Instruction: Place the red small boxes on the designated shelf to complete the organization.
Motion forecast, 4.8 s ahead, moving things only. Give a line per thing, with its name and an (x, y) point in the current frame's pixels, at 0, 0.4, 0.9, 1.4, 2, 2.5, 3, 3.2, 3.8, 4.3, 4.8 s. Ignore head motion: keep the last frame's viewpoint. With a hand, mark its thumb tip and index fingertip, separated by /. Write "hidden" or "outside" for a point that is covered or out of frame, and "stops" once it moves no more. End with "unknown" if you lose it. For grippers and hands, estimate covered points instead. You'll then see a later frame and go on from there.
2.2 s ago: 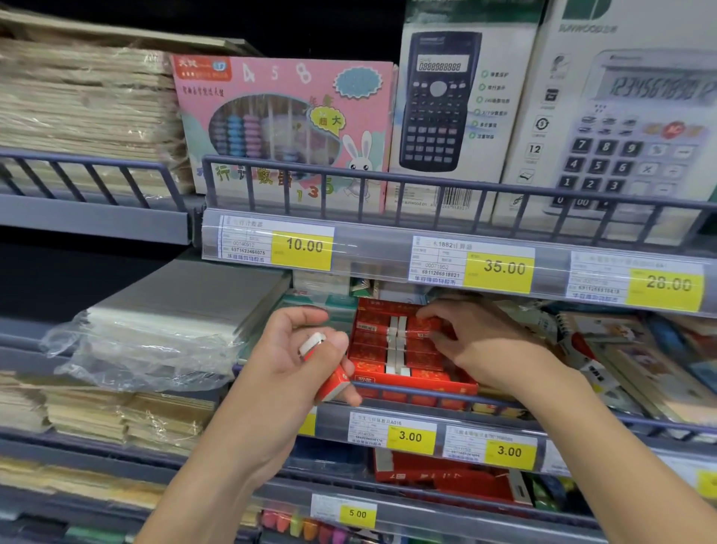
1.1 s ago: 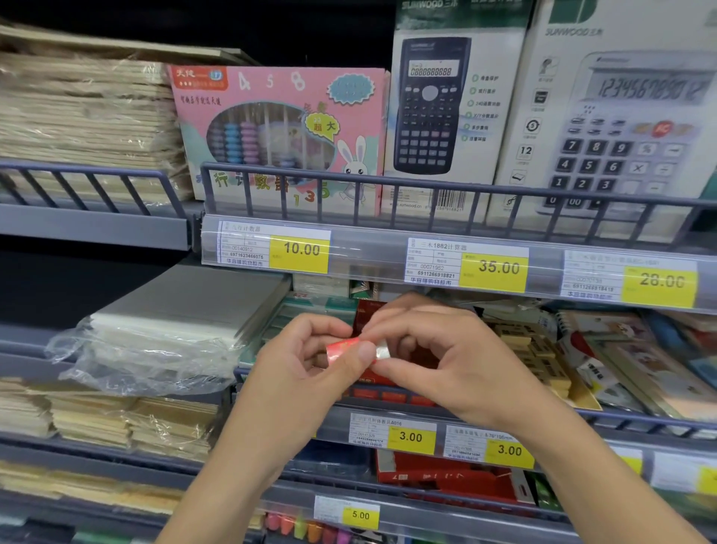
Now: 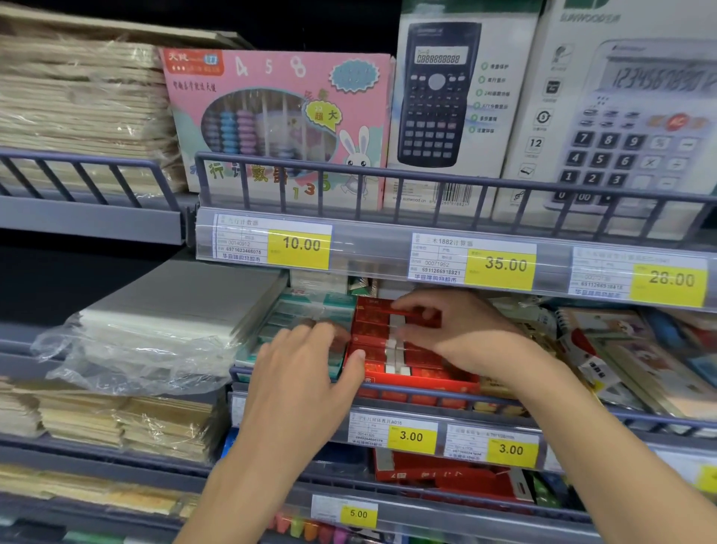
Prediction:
left hand: (363, 347)/(344, 356) (379, 332)/(391, 305) (379, 335)/(389, 304) (378, 336)/(386, 311) (380, 334)/(386, 311) (316, 321)/(333, 285) (319, 345)/(331, 306) (325, 344)/(336, 307) (326, 343)/(336, 318) (286, 353)/(288, 325) (288, 332)/(304, 321)
right hand: (390, 325)/(386, 306) (423, 326)/(411, 315) (422, 319)/(431, 313) (416, 339)/(434, 354) (426, 325)/(425, 322) (400, 320)/(424, 307) (422, 326)/(427, 308) (418, 325)/(424, 307) (374, 329)/(370, 312) (317, 338)/(312, 322) (326, 345)/(324, 331)

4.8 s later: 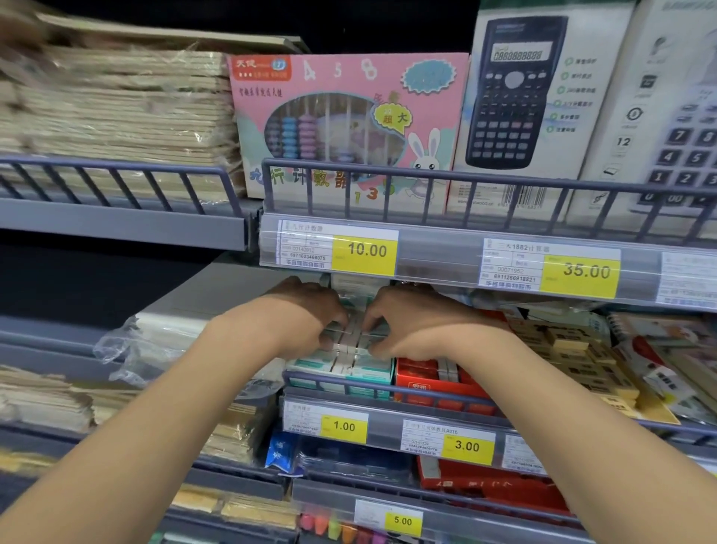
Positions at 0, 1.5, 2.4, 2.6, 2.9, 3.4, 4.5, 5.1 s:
small yellow 2B eraser: hidden hidden (616, 372) (632, 368) (634, 376) (631, 372) (648, 403) (636, 412)
left hand: (334, 336)/(347, 325) (356, 332)/(371, 313) (559, 363)/(551, 344) (563, 348)/(552, 330) (562, 336)/(556, 321) (561, 334)/(552, 323) (582, 376)/(578, 352) (577, 372)/(575, 355)
right hand: (374, 350)/(369, 335) (362, 332)/(363, 313) (624, 382)/(582, 350) (627, 388)/(592, 343) (613, 398)/(588, 347) (607, 388)/(586, 343) (658, 405)/(664, 403) (653, 395)/(622, 404)

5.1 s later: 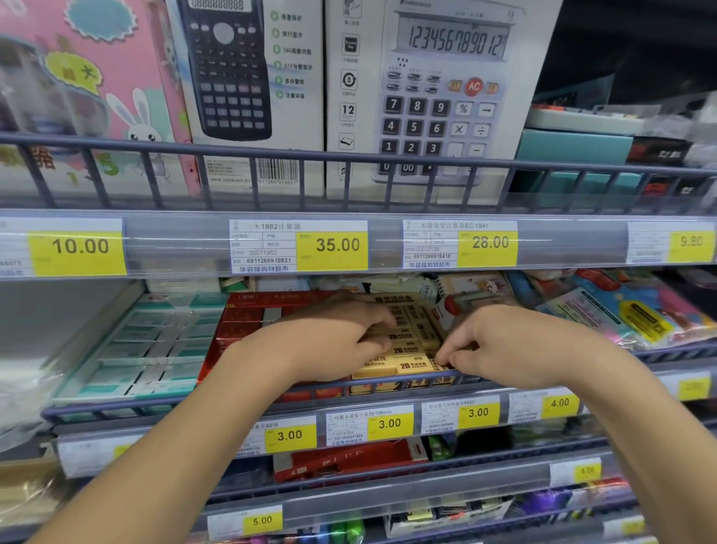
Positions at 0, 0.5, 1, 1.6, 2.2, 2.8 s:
left hand: (391, 339)/(396, 322) (393, 365)/(397, 333) (388, 363)/(392, 332) (386, 363)/(389, 333) (387, 360)/(387, 328) (379, 331)/(382, 321)
right hand: (446, 347)/(427, 360) (458, 337)/(423, 355) (416, 345)/(399, 319) (418, 346)/(408, 336) (426, 343)/(412, 318) (395, 337)/(378, 317)

